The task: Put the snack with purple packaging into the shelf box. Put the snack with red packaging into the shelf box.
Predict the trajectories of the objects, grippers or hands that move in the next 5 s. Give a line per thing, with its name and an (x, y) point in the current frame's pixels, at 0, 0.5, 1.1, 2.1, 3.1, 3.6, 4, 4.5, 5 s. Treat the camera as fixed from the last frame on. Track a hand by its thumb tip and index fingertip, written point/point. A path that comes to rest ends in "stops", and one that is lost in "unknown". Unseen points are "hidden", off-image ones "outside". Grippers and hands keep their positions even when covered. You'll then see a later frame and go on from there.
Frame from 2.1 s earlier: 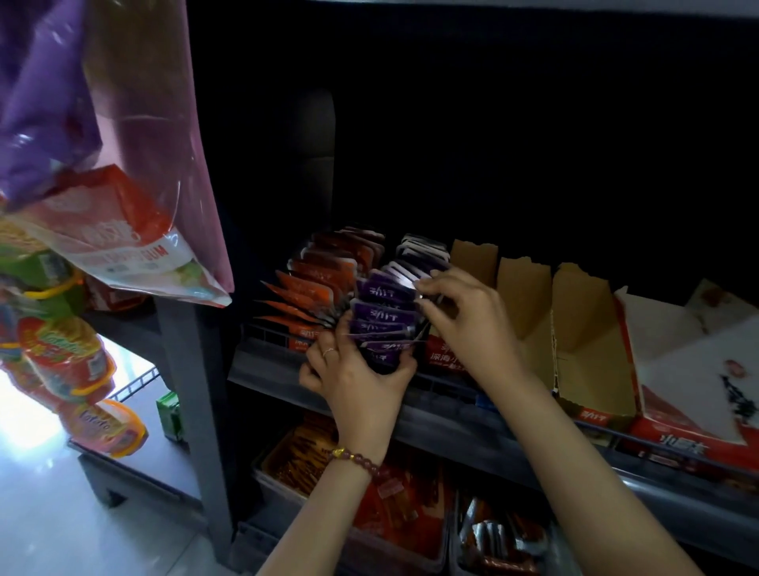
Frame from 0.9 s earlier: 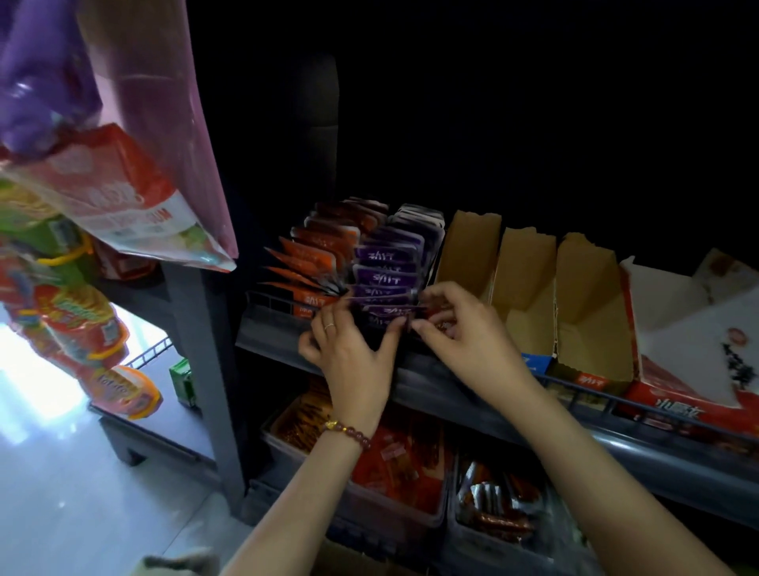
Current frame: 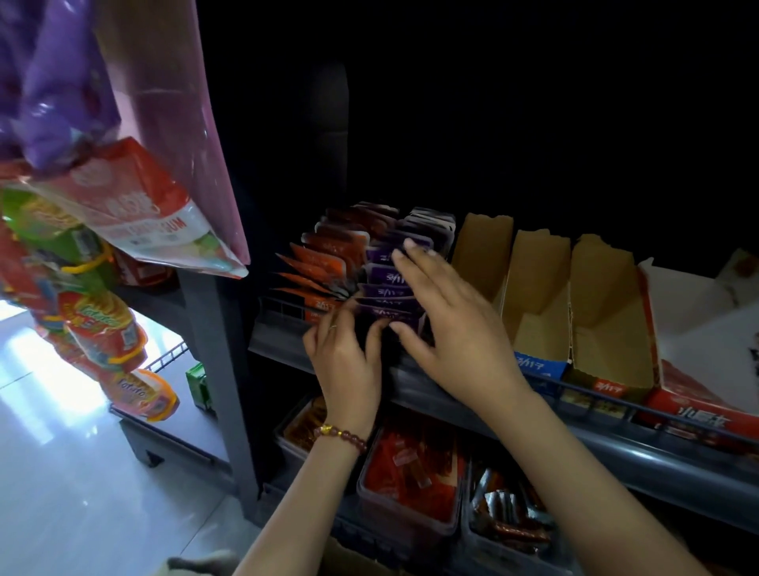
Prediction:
left hand: (374, 315)/(361, 307) (383, 315)/(365, 299) (430, 320)/(364, 299) (430, 323)/(366, 295) (388, 352)/(354, 305) (381, 355)/(352, 305) outside/(376, 524) outside outside
right hand: (395, 317)/(399, 250) (436, 271)/(417, 246) (417, 283)/(410, 269) (430, 263)/(407, 254) (445, 361)/(428, 330) (452, 348)/(423, 309) (432, 548)/(417, 559) outside outside

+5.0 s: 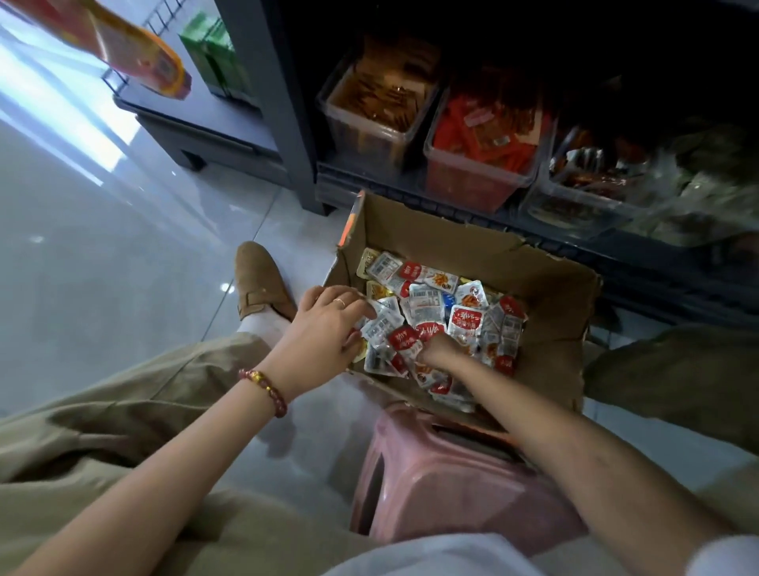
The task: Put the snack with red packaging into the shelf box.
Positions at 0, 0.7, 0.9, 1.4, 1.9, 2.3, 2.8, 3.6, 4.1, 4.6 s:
red and white snack packet: (413, 353) (366, 288) (359, 300) (360, 296) (450, 217) (635, 127) outside hidden outside outside
red and white snack packet: (464, 329) (464, 329) (464, 329) (464, 341) (439, 257) (539, 165) outside hidden outside outside
left hand: (350, 336)/(370, 318) (356, 308)/(353, 284) (348, 322)/(366, 292) (349, 314)/(372, 287) (456, 227)/(462, 234) (544, 138)/(572, 106) outside outside outside outside
right hand: (414, 357)/(418, 359) (422, 316)/(407, 314) (473, 381)/(472, 357) (476, 352)/(468, 350) (438, 298)/(428, 255) (588, 180)/(634, 88) outside unknown

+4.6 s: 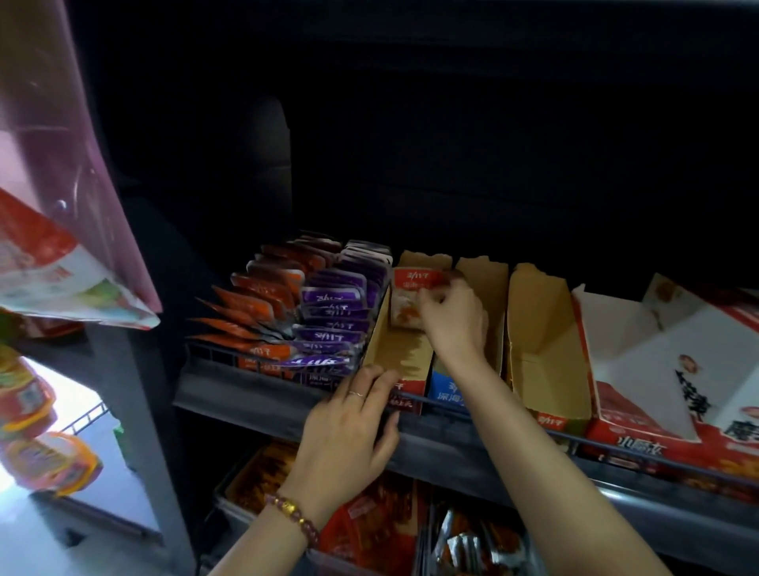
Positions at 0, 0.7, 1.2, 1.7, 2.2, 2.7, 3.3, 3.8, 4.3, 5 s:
red and white snack packet: (415, 297) (420, 295) (418, 295) (416, 291) (415, 292) (409, 320) stops
left hand: (396, 413)/(393, 372) (392, 422)/(396, 369) (395, 421)/(398, 371) (394, 420)/(396, 375) (388, 417)/(400, 356) (304, 546)/(325, 516) outside outside outside outside
right hand: (420, 286)/(429, 286) (420, 323)/(421, 299) (429, 321)/(429, 314) (425, 320)/(424, 310) (413, 320)/(407, 286) (352, 445)/(339, 465) outside outside outside outside

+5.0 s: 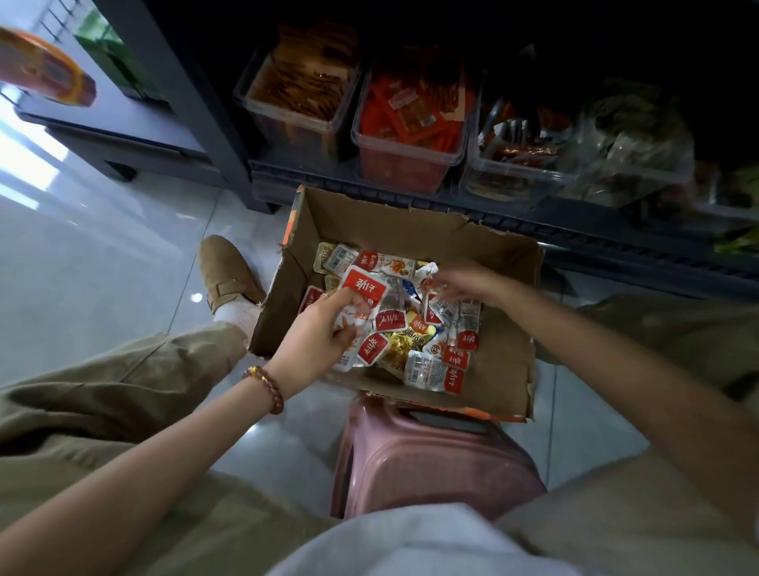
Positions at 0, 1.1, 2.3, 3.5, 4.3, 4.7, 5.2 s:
red and white snack packet: (357, 304) (413, 254) outside outside outside outside outside
red and white snack packet: (431, 303) (455, 299) outside outside outside outside outside
left hand: (363, 324)/(367, 311) (410, 262)/(431, 230) outside outside outside outside outside
right hand: (431, 277)/(425, 286) (454, 290)/(452, 276) outside outside outside outside outside

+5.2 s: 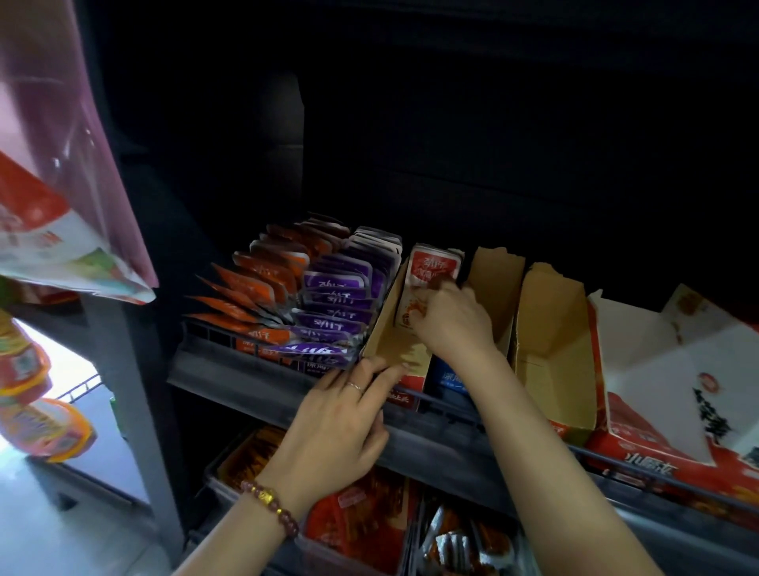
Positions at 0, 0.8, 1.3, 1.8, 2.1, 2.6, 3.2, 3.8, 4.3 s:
left hand: (381, 417)/(401, 368) (378, 421)/(404, 369) (330, 567)/(361, 524) outside outside outside outside outside outside
right hand: (414, 301)/(415, 283) (456, 332)/(448, 312) (442, 438)/(425, 392) outside outside outside outside outside outside

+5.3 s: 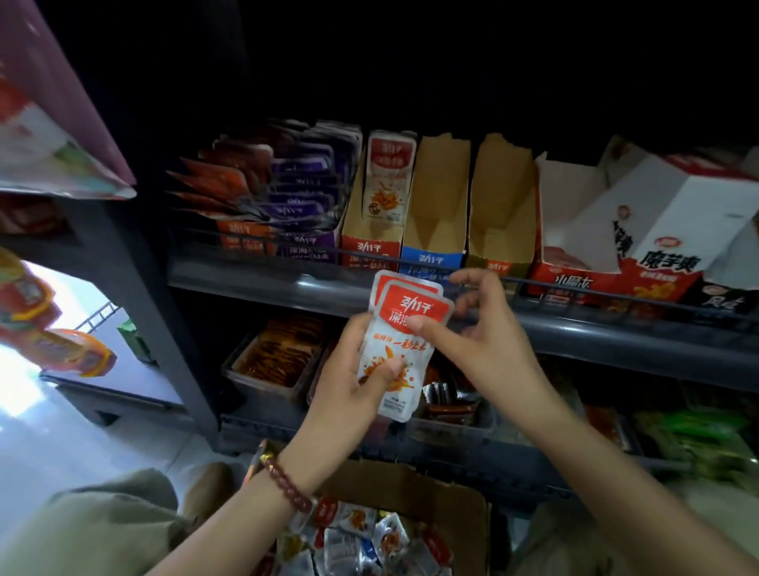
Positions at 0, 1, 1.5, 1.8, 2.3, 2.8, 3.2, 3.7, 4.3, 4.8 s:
red and white snack packet: (397, 333) (422, 124) (386, 190) (389, 179) (380, 179) (387, 174) (387, 169) hidden hidden hidden
red and white snack packet: (401, 350) (421, 126) (383, 191) (386, 181) (377, 179) (385, 174) (383, 171) (368, 178) hidden hidden
left hand: (411, 354)/(397, 309) (391, 277)/(386, 235) (387, 278)/(381, 240) (379, 273)/(381, 238) (372, 270)/(382, 241) (371, 272)/(383, 242) (369, 270)/(382, 242) (340, 344)/(355, 331) outside outside
right hand: (409, 320)/(443, 277) (434, 130)/(454, 101) (390, 179)/(396, 153) (401, 164)/(414, 143) (391, 172)/(388, 164) (371, 201)/(380, 174) (373, 198)/(377, 167) (370, 244)/(358, 260) outside outside/(337, 542)

